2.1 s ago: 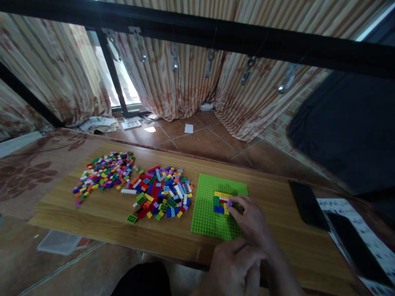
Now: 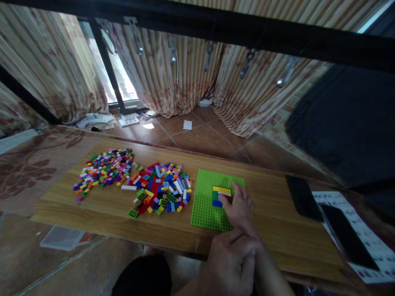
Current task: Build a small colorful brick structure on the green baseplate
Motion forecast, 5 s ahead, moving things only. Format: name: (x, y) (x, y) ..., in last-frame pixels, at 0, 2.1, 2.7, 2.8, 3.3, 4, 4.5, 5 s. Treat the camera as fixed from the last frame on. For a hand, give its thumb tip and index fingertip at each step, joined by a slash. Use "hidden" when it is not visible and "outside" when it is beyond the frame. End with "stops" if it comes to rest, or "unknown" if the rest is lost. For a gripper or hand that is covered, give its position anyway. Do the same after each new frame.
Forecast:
left hand: (254, 254)/(265, 257) outside outside outside outside (207, 244)/(212, 231) (185, 189)/(188, 178) (179, 190)/(186, 182)
right hand: (222, 195)/(232, 182) outside unknown

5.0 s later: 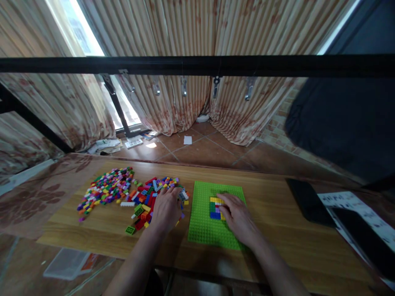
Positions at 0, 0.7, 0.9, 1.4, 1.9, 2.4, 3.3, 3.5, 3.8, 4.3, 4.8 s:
gray brick: (185, 195) (185, 195) (186, 192) (221, 201) (225, 199) (224, 203) (226, 206) stops
left hand: (176, 203)/(183, 194) (182, 198)/(182, 188) (188, 196)/(187, 184) (223, 202)/(219, 194) (227, 201)/(226, 197) (224, 197)/(228, 205) (217, 198)/(223, 191) (221, 200)/(224, 192) (225, 203)/(225, 192) (225, 204)/(224, 191) (205, 192)/(207, 185)
right hand: (221, 207)/(214, 196) (235, 199)/(229, 191) (241, 195)/(236, 189) (221, 209)/(219, 195) (227, 205)/(221, 197) (226, 211)/(222, 197) (227, 212)/(225, 203) (226, 212)/(225, 203) (226, 212)/(225, 204) (225, 212)/(224, 203) (246, 196)/(243, 193)

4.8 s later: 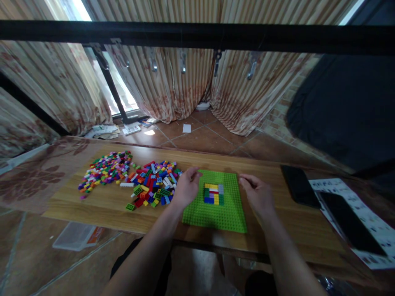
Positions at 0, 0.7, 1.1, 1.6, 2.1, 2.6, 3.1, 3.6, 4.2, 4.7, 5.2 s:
long white brick: hidden hidden hidden hidden (172, 180) (207, 183) (208, 184) stops
left hand: (201, 175)/(203, 169) (157, 165)/(159, 159) (158, 181)/(166, 174) (162, 183)/(168, 182) (165, 180)/(167, 182) (202, 179)/(203, 186) (198, 177)/(201, 187) (202, 184)/(205, 189) (202, 183)/(204, 189) (204, 184)/(206, 188) (204, 183)/(207, 186)
right hand: (240, 179)/(238, 177) (223, 187)/(221, 185) (210, 193)/(212, 186) (209, 194)/(210, 188) (221, 184)/(219, 181) (219, 185)/(216, 179) (214, 186)/(209, 185) (217, 186)/(212, 184) (218, 183)/(215, 186) stops

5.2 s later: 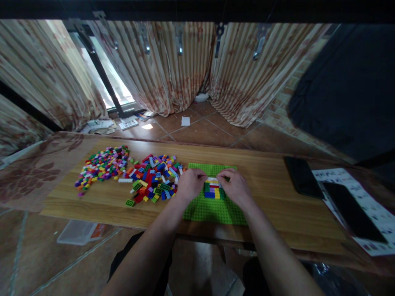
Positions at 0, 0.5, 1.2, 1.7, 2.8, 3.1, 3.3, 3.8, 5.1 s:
left hand: (205, 177)/(208, 179) (203, 175)/(205, 181) (166, 162)/(171, 161) (167, 176)/(176, 171) (206, 181)/(209, 181) (199, 179)/(205, 179) (202, 179)/(207, 180) (203, 179)/(207, 179) (205, 176)/(207, 181)
right hand: (219, 177)/(216, 180) (229, 169)/(224, 171) (228, 173)/(226, 174) (224, 174)/(223, 175) (215, 180)/(212, 181) (216, 181)/(215, 182) (216, 181)/(214, 182) (222, 176)/(220, 177) (221, 176)/(217, 178)

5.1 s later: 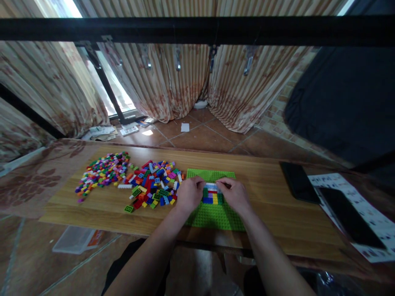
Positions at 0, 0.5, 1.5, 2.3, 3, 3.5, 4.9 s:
dark green brick: hidden hidden hidden (182, 180) (207, 182) (216, 186) (212, 190)
left hand: (203, 182)/(205, 187) (200, 183)/(204, 182) (146, 162)/(149, 159) (168, 166)/(169, 164) (204, 179)/(206, 178) (197, 178)/(199, 178) (204, 187)/(202, 180)
right hand: (218, 182)/(215, 183) (219, 184)/(216, 184) (165, 201)/(165, 194) (185, 183)/(182, 182) (210, 187)/(210, 179) (218, 187)/(216, 183) (219, 191)/(218, 186)

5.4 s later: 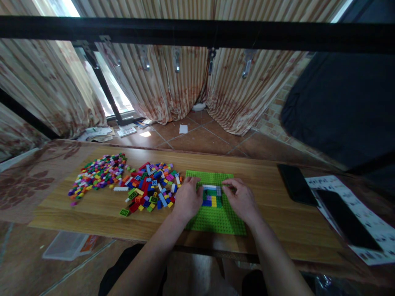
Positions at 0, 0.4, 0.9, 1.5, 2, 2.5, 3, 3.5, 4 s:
left hand: (200, 187)/(201, 181) (201, 189)/(202, 182) (196, 187)/(202, 183) (203, 188)/(203, 185) (206, 190)/(204, 188) (206, 190)/(205, 190) (199, 183)/(202, 185) (158, 174)/(162, 173) (155, 179)/(156, 174)
right hand: (225, 187)/(222, 185) (225, 187)/(221, 185) (226, 186)/(221, 185) (221, 186)/(220, 185) (216, 189)/(218, 187) (216, 190)/(216, 189) (221, 185)/(221, 181) (211, 194)/(205, 188) (210, 195)/(204, 188)

